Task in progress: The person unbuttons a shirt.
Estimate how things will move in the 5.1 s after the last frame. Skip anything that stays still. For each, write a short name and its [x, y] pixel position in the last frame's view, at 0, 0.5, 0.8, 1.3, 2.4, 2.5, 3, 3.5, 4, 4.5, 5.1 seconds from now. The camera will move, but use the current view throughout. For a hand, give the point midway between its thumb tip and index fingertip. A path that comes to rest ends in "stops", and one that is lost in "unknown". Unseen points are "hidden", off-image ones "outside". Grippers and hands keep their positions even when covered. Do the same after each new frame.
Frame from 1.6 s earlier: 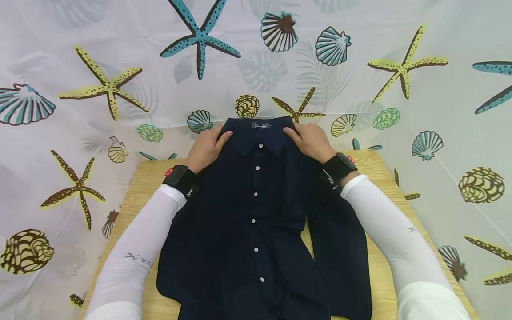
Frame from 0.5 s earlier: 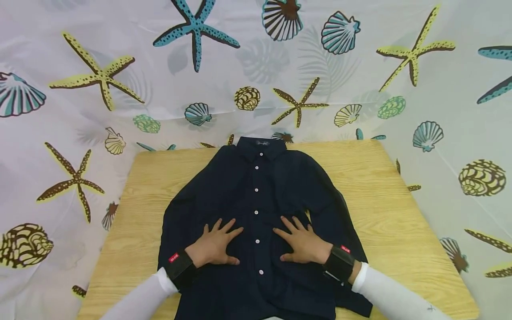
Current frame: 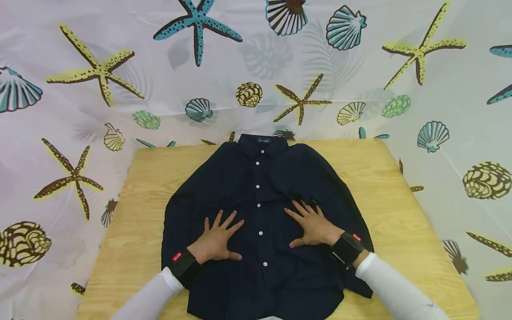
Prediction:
navy button-up shirt: [261, 227] [261, 227] [261, 227] [261, 227] [261, 227] [261, 227] [259, 218] [256, 214] [256, 227] [258, 231] [256, 233]
right hand: [288, 224] [287, 223] [287, 222] [284, 219] [261, 157] [260, 155] [261, 153] [264, 155] [260, 181] [261, 182] [258, 185]

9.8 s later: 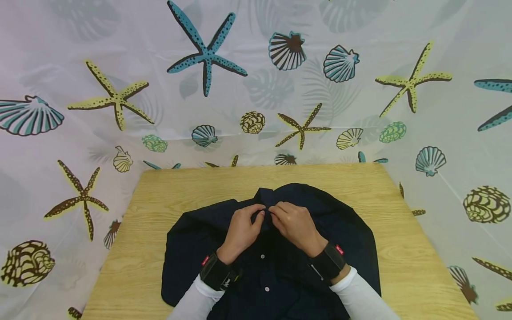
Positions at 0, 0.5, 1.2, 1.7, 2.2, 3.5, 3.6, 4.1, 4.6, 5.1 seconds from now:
left hand: [267, 207] [267, 209] [273, 213] [260, 205] [248, 206] [268, 200] [268, 198] [272, 201] [272, 206] [269, 204]
right hand: [272, 210] [271, 211] [270, 207] [274, 203] [278, 198] [273, 197] [272, 199] [274, 199] stops

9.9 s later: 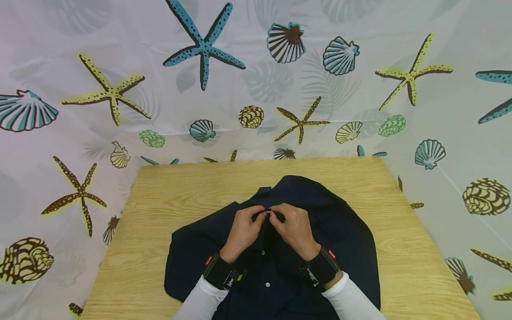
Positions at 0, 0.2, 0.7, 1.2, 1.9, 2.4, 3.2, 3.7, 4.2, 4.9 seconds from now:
left hand: [269, 210] [269, 210] [268, 208] [268, 206] [253, 198] [254, 195] [274, 211] [273, 208] [270, 200] [268, 206]
right hand: [271, 209] [272, 208] [272, 208] [276, 203] [285, 194] [285, 188] [277, 186] [276, 188] [272, 196] [272, 206]

